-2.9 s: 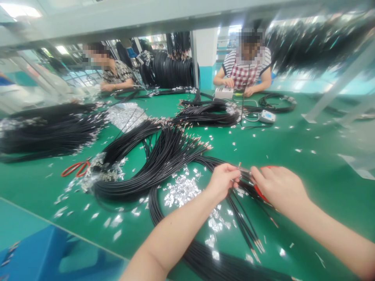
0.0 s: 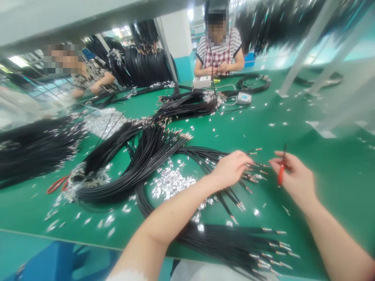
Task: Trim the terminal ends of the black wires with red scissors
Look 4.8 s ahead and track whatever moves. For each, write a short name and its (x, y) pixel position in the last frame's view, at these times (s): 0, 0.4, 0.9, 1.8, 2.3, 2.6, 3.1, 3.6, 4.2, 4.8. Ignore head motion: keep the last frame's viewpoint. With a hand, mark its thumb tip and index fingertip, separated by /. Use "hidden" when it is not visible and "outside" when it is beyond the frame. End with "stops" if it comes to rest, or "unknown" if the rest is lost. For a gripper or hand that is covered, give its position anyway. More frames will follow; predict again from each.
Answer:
red-handled scissors: (282, 169) (284, 169) (282, 162) (231, 148) (227, 152) (228, 151) (229, 157) (229, 159) (235, 156) (232, 155)
black wire: hidden (237, 199) (236, 158) (221, 154) (217, 154) (219, 153) (210, 144) (212, 146) (221, 152) (221, 152)
left hand: (242, 166)/(252, 165) (234, 195)/(236, 197) (233, 162)/(237, 164) (222, 154)/(220, 160) (221, 155)/(216, 156) (221, 153)/(220, 157) (210, 144)/(211, 149) (212, 146)/(212, 152) (222, 151)/(221, 156) (223, 153)/(220, 160)
right hand: (271, 163)/(274, 154) (272, 163)/(275, 154) (267, 155)/(271, 146) (221, 146)/(220, 139) (216, 148)/(223, 140) (218, 146)/(224, 141) (219, 159)/(220, 151) (219, 161)/(220, 153) (222, 148)/(223, 142) (220, 149)/(223, 145)

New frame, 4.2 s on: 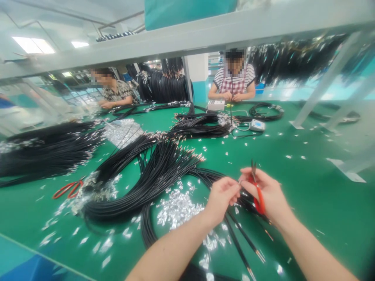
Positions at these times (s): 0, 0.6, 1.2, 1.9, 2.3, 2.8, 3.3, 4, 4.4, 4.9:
red-handled scissors: (257, 193) (252, 190) (254, 194) (246, 190) (247, 191) (250, 194) (250, 195) (245, 187) (240, 185) (241, 190)
black wire: (240, 184) (240, 184) (238, 184) (230, 176) (230, 176) (231, 179) (231, 179) (226, 176) stops
left hand: (241, 184)/(239, 189) (243, 188)/(238, 193) (240, 187)/(237, 189) (232, 177)/(229, 182) (232, 177)/(229, 182) (234, 181)/(229, 184) (235, 182)/(229, 184) (229, 174)/(226, 182) stops
right hand: (242, 181)/(242, 173) (239, 181)/(242, 176) (240, 182)/(242, 177) (239, 182)/(243, 181) (243, 183)/(250, 187) (247, 186)/(255, 192) (254, 187)/(256, 192) (242, 182)/(246, 184) (238, 179)/(241, 179) (236, 180)/(241, 184)

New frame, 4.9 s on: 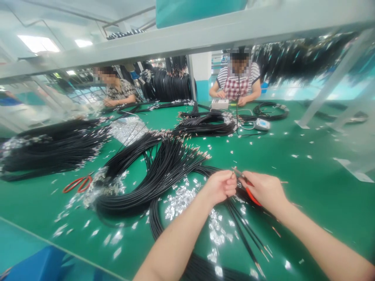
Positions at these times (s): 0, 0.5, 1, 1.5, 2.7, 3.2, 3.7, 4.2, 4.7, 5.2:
red-handled scissors: (248, 187) (244, 184) (251, 186) (252, 184) (259, 194) (282, 200) (266, 196) (265, 197) (307, 208) (314, 204)
black wire: (234, 172) (231, 169) (235, 175) (236, 173) (235, 168) (245, 179) (244, 179) (243, 180) (267, 188) (275, 186)
left hand: (235, 173)/(233, 179) (234, 170)/(233, 170) (234, 168)/(233, 170) (239, 173)/(238, 177) (237, 171)/(233, 171) (249, 182)/(245, 182) (249, 184)/(240, 184) (248, 185)/(241, 185) (260, 199)/(264, 194) (261, 244)/(265, 236)
right hand: (244, 177)/(247, 181) (232, 179)/(238, 175) (237, 180)/(244, 176) (239, 178)/(247, 175) (250, 182)/(248, 193) (261, 191)/(264, 189) (263, 191)/(264, 187) (270, 191)/(265, 189) (291, 193)/(292, 190) (298, 196)/(301, 187)

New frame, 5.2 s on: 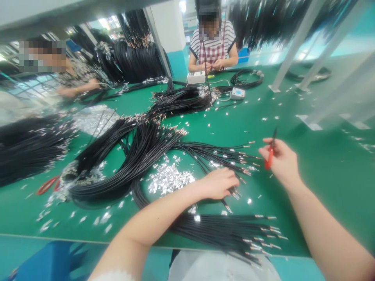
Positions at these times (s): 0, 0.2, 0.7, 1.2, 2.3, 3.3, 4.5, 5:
red-handled scissors: (270, 153) (267, 154) (238, 147) (220, 140) (218, 144) (220, 152) (219, 148) (220, 149)
black wire: (233, 191) (236, 189) (220, 150) (209, 146) (208, 145) (201, 140) (210, 147) (207, 146)
left hand: (231, 192)/(234, 187) (233, 189)/(232, 188) (220, 153)/(220, 157) (211, 146)/(210, 152) (208, 144)/(207, 148) (200, 140)/(201, 144) (212, 148)/(212, 154) (211, 148)/(207, 150)
right hand: (259, 149)/(263, 142) (256, 151)/(260, 143) (227, 144)/(230, 134) (210, 138)/(211, 133) (208, 141)/(213, 137) (210, 150)/(213, 146) (208, 143)/(213, 140) (207, 143)/(212, 139)

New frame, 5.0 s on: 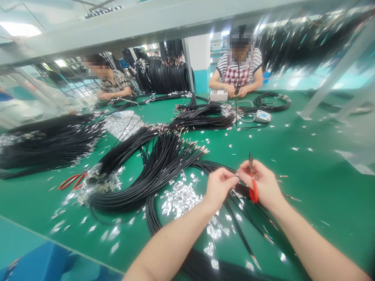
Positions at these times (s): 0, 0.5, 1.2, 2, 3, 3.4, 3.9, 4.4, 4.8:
black wire: (236, 176) (231, 168) (229, 165) (235, 173) (234, 171) (233, 169) (234, 171) (233, 172) (231, 168)
left hand: (239, 178)/(234, 179) (233, 169)/(233, 174) (232, 169)/(231, 171) (238, 175)/(236, 179) (236, 173)/(234, 177) (234, 170)/(234, 175) (235, 172)/(234, 176) (236, 174)/(233, 178) (233, 170)/(233, 174)
right hand: (238, 173)/(242, 169) (237, 177)/(240, 175) (236, 176)/(238, 172) (250, 179)/(258, 185) (239, 176)/(241, 170) (249, 177)/(254, 177) (251, 176)/(256, 179) (260, 180)/(258, 184) (249, 177)/(254, 178)

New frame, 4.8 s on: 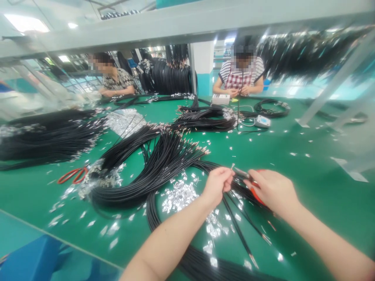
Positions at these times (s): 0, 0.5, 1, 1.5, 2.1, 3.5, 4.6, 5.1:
red-handled scissors: (251, 183) (249, 185) (252, 183) (244, 183) (247, 183) (258, 195) outside (292, 197)
black wire: (232, 169) (233, 170) (232, 169) (232, 170) (234, 171) (233, 170) (279, 186) hidden
black wire: hidden hidden hidden hidden hidden hidden (265, 237) (264, 189)
left hand: (234, 170)/(233, 175) (234, 172)/(232, 177) (235, 173)/(234, 176) (235, 172)/(231, 169) (232, 168)/(231, 172) (231, 171)/(231, 178) (267, 237)/(266, 238) (263, 192)/(259, 192)
right hand: (249, 178)/(254, 179) (253, 177)/(253, 181) (251, 178)/(251, 180) (230, 178)/(237, 174) (234, 178)/(241, 174) (252, 178)/(246, 192) (352, 212)/(359, 205) (278, 192)/(280, 182)

